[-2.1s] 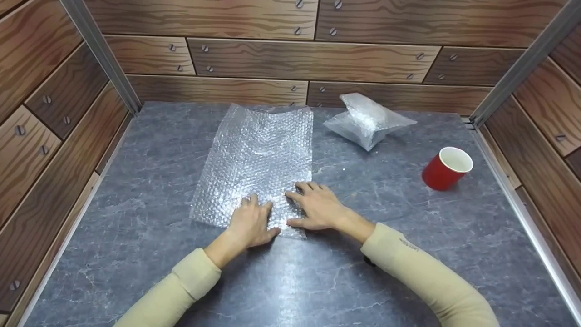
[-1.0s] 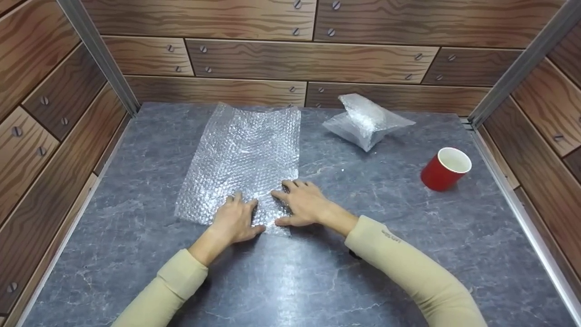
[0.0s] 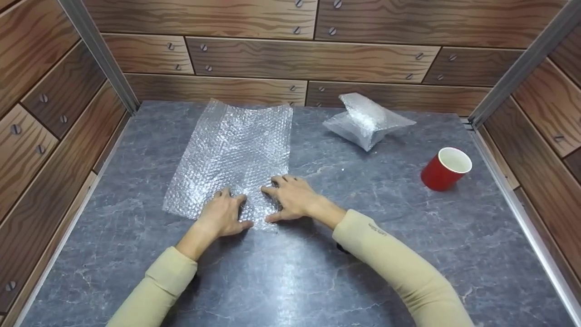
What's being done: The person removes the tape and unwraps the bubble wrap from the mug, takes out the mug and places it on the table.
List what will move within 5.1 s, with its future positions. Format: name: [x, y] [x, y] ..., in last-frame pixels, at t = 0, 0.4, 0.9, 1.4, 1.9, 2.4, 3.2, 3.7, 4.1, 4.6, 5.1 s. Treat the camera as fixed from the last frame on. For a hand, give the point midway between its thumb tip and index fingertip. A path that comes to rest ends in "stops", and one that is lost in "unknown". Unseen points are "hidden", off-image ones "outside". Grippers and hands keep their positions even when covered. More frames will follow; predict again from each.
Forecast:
flat bubble wrap sheet: [234, 162] [229, 159] [223, 158] [216, 158] [212, 158] [207, 156] [194, 154] [189, 155] [185, 156] [179, 156] [176, 156]
left hand: [260, 213] [253, 211] [247, 209] [242, 207] [238, 205] [233, 203] [223, 203] [217, 202] [213, 203] [208, 203] [205, 202]
right hand: [272, 207] [267, 205] [262, 203] [287, 177] [320, 157] [348, 142] [366, 133] [369, 133] stops

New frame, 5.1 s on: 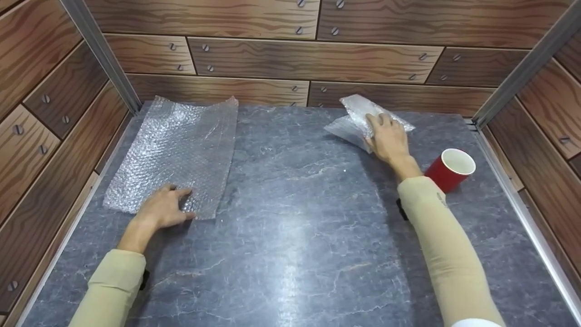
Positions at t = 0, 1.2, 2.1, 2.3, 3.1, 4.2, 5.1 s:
bubble-wrapped mug: [365, 124] [357, 132] [350, 140] [349, 142] [342, 152] [331, 167] [322, 175]
left hand: [206, 204] [199, 203] [197, 200] [198, 199] [228, 193] [276, 191] [306, 185]
right hand: [373, 132] [365, 141] [359, 150] [358, 152] [352, 163] [343, 178] [335, 188]

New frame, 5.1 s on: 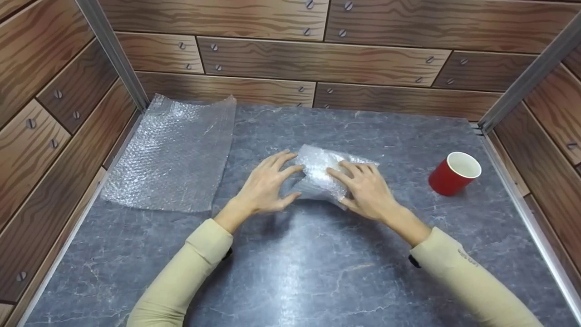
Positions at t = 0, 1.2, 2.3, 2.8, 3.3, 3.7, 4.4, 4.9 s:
left hand: [311, 184] [320, 189] [319, 196] [320, 197] unknown
right hand: [339, 189] [336, 194] [343, 192] [345, 191] [354, 195] [362, 197] [358, 204] [351, 206]

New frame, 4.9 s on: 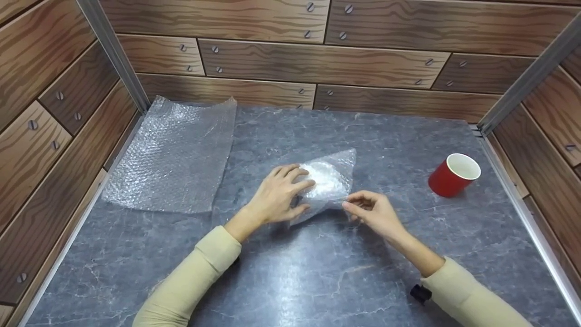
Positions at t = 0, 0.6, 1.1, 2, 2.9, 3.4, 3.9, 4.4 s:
right hand: [351, 207] [344, 206] [340, 205] stops

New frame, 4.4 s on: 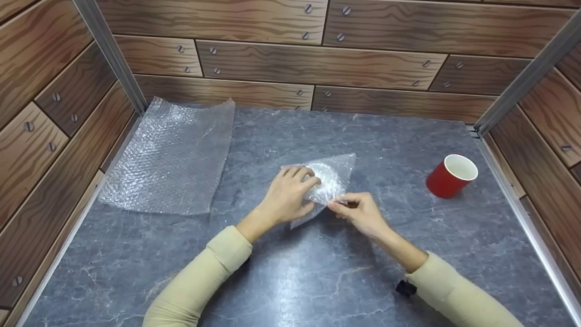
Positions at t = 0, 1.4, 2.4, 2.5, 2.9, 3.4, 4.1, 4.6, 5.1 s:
right hand: [337, 209] [336, 208] [339, 206] [339, 206] [341, 205] [353, 206] [353, 201] [350, 201] [349, 201]

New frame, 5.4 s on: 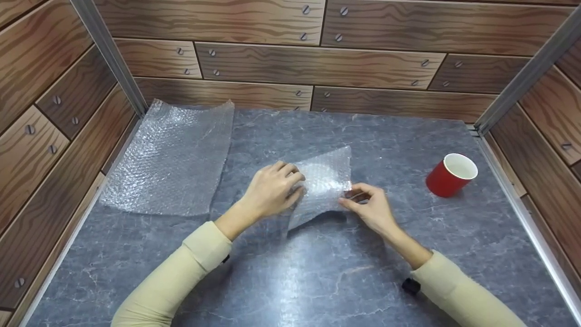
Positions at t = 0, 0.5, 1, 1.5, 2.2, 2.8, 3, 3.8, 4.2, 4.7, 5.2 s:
left hand: [312, 188] [308, 177] [305, 163] [301, 151] [295, 140] [290, 135] [291, 136] [295, 156] [299, 169] [305, 184] [309, 187]

